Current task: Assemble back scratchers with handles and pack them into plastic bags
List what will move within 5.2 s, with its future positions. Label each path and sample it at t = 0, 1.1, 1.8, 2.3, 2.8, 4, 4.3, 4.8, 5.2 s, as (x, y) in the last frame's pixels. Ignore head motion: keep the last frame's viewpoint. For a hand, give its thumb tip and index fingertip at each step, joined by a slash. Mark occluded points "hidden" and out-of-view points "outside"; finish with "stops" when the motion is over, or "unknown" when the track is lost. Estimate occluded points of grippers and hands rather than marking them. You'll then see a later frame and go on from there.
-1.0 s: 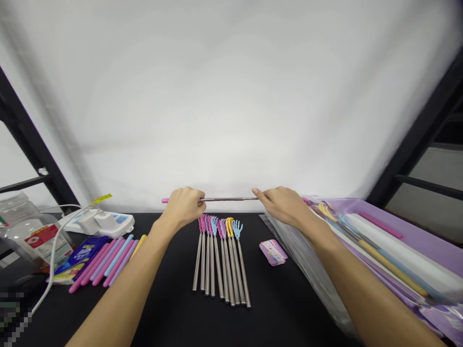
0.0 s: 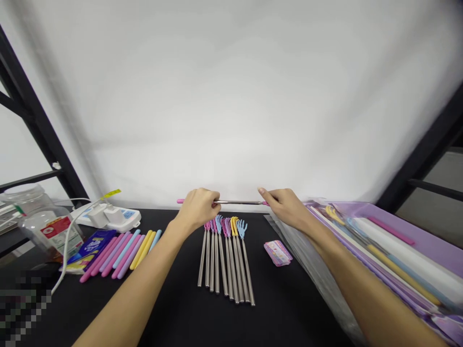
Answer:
pink telescopic back scratcher: (245, 202) (240, 199) (239, 198) (250, 202) (250, 201) (221, 196) (217, 195) (210, 193) (233, 201)
left hand: (212, 204)/(212, 209) (201, 199)/(200, 204) (210, 199)/(210, 202) (206, 201)/(206, 203) (201, 199)/(201, 202) (198, 193)/(200, 195) (196, 191)/(198, 194) (188, 187)/(191, 190) (224, 202)/(226, 204)
right hand: (258, 189)/(276, 209) (266, 192)/(287, 200) (265, 190)/(275, 209) (269, 193)/(277, 210) (255, 192)/(266, 212) (271, 201)/(280, 206) (269, 200)/(276, 202) (275, 199)/(288, 200) (258, 205)/(265, 207)

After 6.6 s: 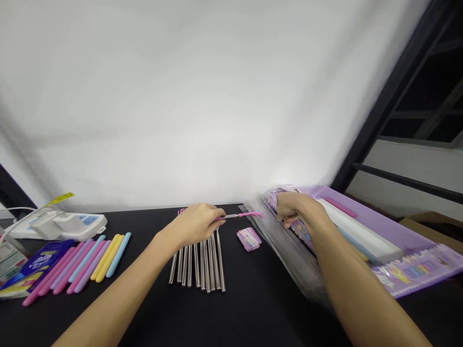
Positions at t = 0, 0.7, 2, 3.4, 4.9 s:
pink telescopic back scratcher: (217, 219) (212, 207) (184, 234) (183, 199) (187, 203)
clear plastic bag: hidden (269, 214) (176, 271) (162, 212) (171, 210)
left hand: (224, 221)/(223, 222) (224, 210)/(216, 221) (165, 273)/(173, 249) (189, 204)/(184, 208) (192, 204)/(189, 209)
right hand: (281, 223)/(279, 221) (245, 186)/(255, 188) (225, 210)/(233, 209) (217, 193)/(223, 191) (220, 182)/(226, 189)

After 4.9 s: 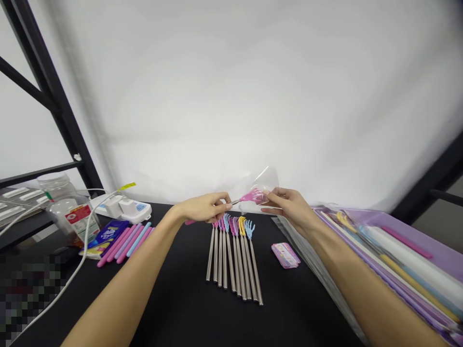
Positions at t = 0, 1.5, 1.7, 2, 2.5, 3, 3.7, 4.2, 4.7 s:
pink telescopic back scratcher: (229, 205) (269, 185) (267, 182) (267, 183) (267, 186) (253, 203) (249, 281) (249, 289) (250, 289)
clear plastic bag: (213, 210) (275, 181) (273, 181) (268, 187) (269, 186) (255, 208) (250, 281) (251, 285) (252, 286)
left hand: (235, 208)/(229, 212) (256, 218)/(254, 216) (258, 217)/(247, 226) (259, 222)/(244, 235) (262, 220)/(254, 220) (248, 205)/(237, 190) (250, 223)/(251, 195) (251, 232)/(257, 206) (252, 232)/(257, 207)
right hand: (262, 190)/(267, 198) (258, 192)/(253, 193) (258, 191)/(252, 189) (256, 193)/(255, 193) (258, 196)/(257, 195) (248, 217)/(248, 216) (285, 252)/(278, 235) (300, 274)/(278, 245) (299, 271)/(282, 242)

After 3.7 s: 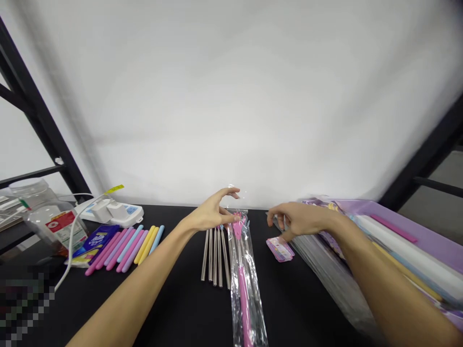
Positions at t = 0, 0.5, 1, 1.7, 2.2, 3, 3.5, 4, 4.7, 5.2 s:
pink telescopic back scratcher: (242, 278) (243, 286) (244, 286) (244, 287) (244, 289) (244, 288) (244, 289) stops
small pink label card: hidden hidden hidden hidden (277, 247) (277, 246) (284, 244) (273, 229) (268, 195) (256, 200)
left hand: (242, 219)/(243, 191) (244, 229)/(249, 202) (244, 229)/(249, 203) (245, 232)/(249, 204) (245, 232)/(249, 204) (245, 233)/(248, 205) (244, 233)/(248, 205) (246, 234)/(252, 204) (250, 232)/(253, 196) (251, 235)/(253, 195)
right hand: (278, 246)/(271, 229) (293, 266)/(272, 239) (292, 263)/(275, 236) (282, 259)/(274, 236) (292, 266)/(274, 238) (289, 261)/(277, 235) (281, 242)/(282, 234) (272, 222)/(270, 221) (261, 204)/(259, 187) (257, 201)/(263, 200)

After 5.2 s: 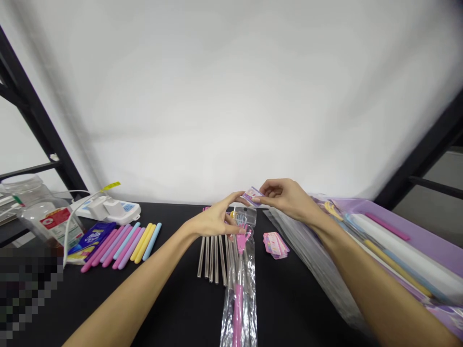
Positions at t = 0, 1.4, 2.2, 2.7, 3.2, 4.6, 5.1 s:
pink telescopic back scratcher: (239, 288) (236, 289) (345, 246) (375, 246) (394, 245) (398, 253) (398, 253)
clear plastic bag: (240, 282) (238, 283) (343, 246) (374, 245) (394, 245) (398, 253) (398, 253)
small pink label card: (253, 198) (248, 212) (280, 173) hidden hidden hidden hidden
left hand: (247, 233)/(250, 193) (249, 233)/(249, 187) (290, 185)/(267, 156) (307, 224)/(294, 210) (301, 228)/(290, 209) (289, 232)/(289, 224) (289, 236)/(289, 229)
right hand: (254, 199)/(260, 198) (250, 204)/(254, 203) (309, 218)/(314, 214) unknown

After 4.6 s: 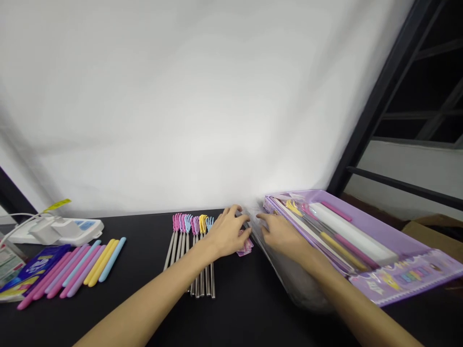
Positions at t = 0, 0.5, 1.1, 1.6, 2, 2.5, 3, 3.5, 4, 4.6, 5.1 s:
metal scratcher shaft with blue claw: (212, 262) (212, 262) (212, 262) (212, 262) (214, 262) (195, 251) (197, 200) (206, 191) (216, 191) (212, 193) (209, 191)
light blue handle grip: (112, 259) (112, 259) (112, 259) (112, 259) (112, 259) (116, 260) (160, 245) (157, 236) (166, 220) (178, 207) (176, 205)
left hand: (251, 230)/(252, 222) (251, 234)/(252, 226) (234, 225)/(236, 227) (179, 234)/(183, 238) (138, 234)/(151, 230) (119, 251)/(135, 243) (171, 240)/(178, 237) (179, 231)/(180, 229) (185, 223)/(183, 221) (198, 206)/(200, 203) (182, 208)/(182, 217)
right hand: (263, 225)/(255, 216) (262, 226)/(260, 219) (265, 230)/(264, 224) (222, 227)/(219, 228) (213, 245)/(211, 239) (192, 235)/(193, 228) (200, 192)/(206, 195) (208, 187)/(214, 189) (213, 191)/(222, 192) (200, 194)/(212, 199) (225, 183)/(225, 186)

